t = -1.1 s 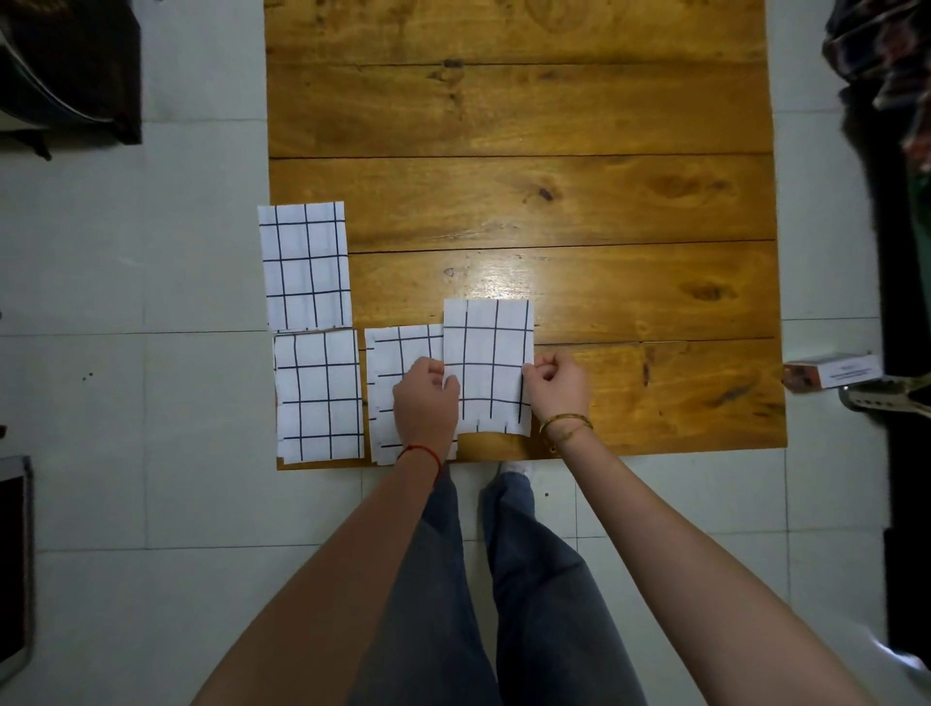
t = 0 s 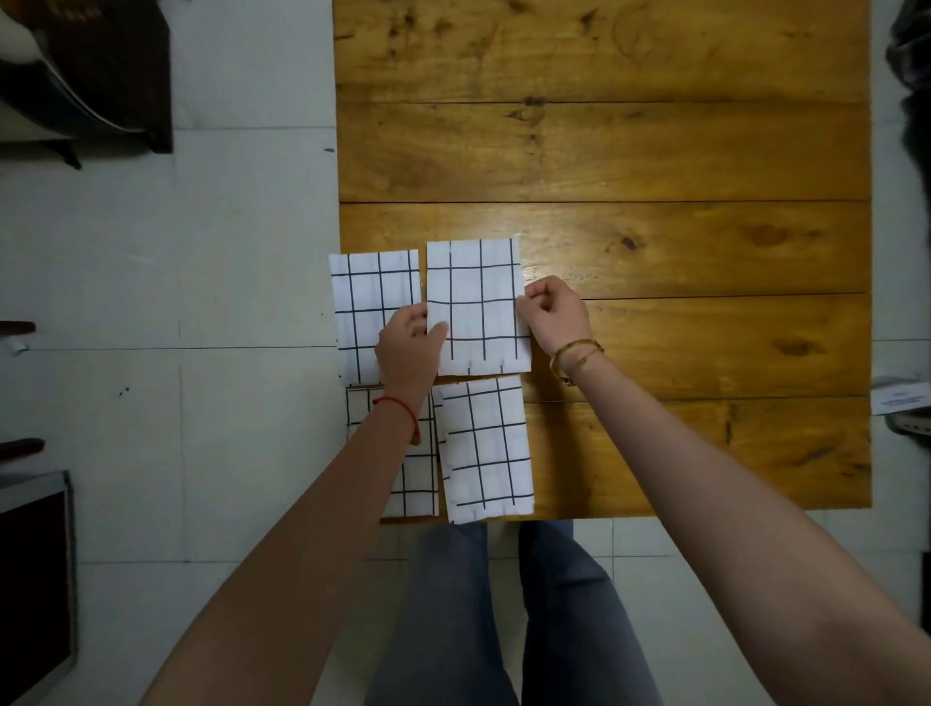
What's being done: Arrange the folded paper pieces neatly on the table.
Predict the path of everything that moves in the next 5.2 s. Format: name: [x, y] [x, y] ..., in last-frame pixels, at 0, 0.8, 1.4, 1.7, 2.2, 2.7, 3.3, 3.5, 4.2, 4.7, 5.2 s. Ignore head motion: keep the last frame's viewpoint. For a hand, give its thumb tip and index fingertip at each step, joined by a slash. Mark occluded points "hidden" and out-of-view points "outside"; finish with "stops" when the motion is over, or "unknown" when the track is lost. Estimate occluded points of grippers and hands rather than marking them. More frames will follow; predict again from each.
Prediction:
folded white grid-patterned paper: [404, 457] [404, 457] [404, 457] [392, 453] [387, 447] stops
left hand: [442, 324]/[425, 307] [358, 351]/[328, 311] [353, 390]/[323, 354] [370, 448]/[340, 411] [360, 422]/[329, 384] [361, 385]/[340, 343] [363, 434]/[340, 389] [352, 424]/[328, 380] [429, 386]/[432, 344] [353, 392]/[344, 345] [348, 418]/[337, 376]
right hand: [524, 299]/[525, 296] [511, 345]/[522, 309] [526, 387]/[542, 356] [509, 444]/[525, 414] [519, 402]/[539, 368] [505, 360]/[518, 329] [509, 424]/[521, 388] [513, 412]/[525, 377] [513, 359]/[524, 330] [517, 360]/[525, 330] [527, 396]/[538, 365]

